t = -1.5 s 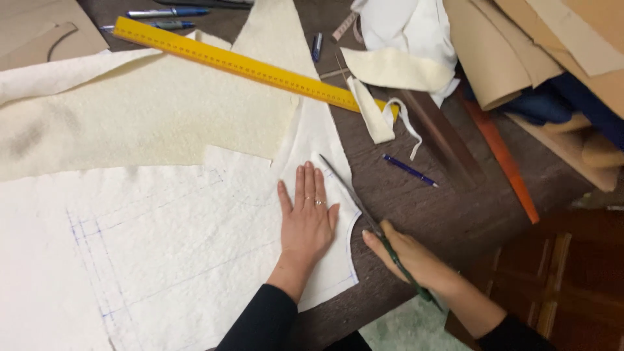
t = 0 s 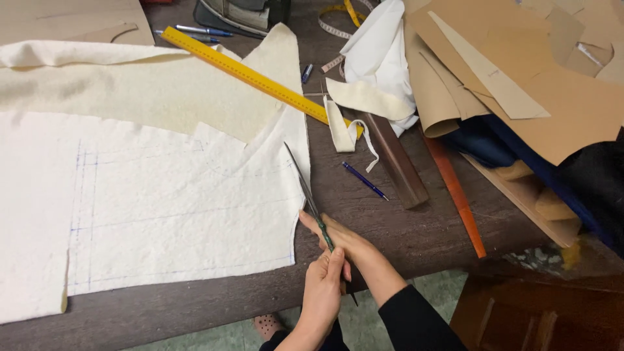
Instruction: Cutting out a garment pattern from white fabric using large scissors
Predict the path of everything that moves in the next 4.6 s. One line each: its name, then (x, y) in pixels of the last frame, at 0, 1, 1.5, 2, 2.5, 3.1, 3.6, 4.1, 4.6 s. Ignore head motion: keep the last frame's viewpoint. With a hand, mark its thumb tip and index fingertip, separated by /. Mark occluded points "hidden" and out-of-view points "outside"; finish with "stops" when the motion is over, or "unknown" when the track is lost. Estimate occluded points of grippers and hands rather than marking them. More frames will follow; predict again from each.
large green-handled scissors: (321, 225) (382, 200) (346, 172) (342, 168) (341, 166) (344, 169) (343, 165) stops
left hand: (339, 248)/(348, 279) (301, 175)/(288, 147) (273, 179)/(269, 153) (298, 199)/(298, 186) (307, 183)/(311, 176) (295, 181)/(294, 173) (308, 198)/(296, 171) (293, 206)/(275, 176) (250, 234)/(221, 209)
right hand: (299, 212)/(315, 228) (387, 209)/(381, 215) (339, 184)/(345, 190) (337, 181)/(341, 187) (338, 180)/(342, 188) (338, 179)/(344, 188) (338, 176)/(344, 185) (337, 179)/(342, 187) (334, 181)/(341, 189)

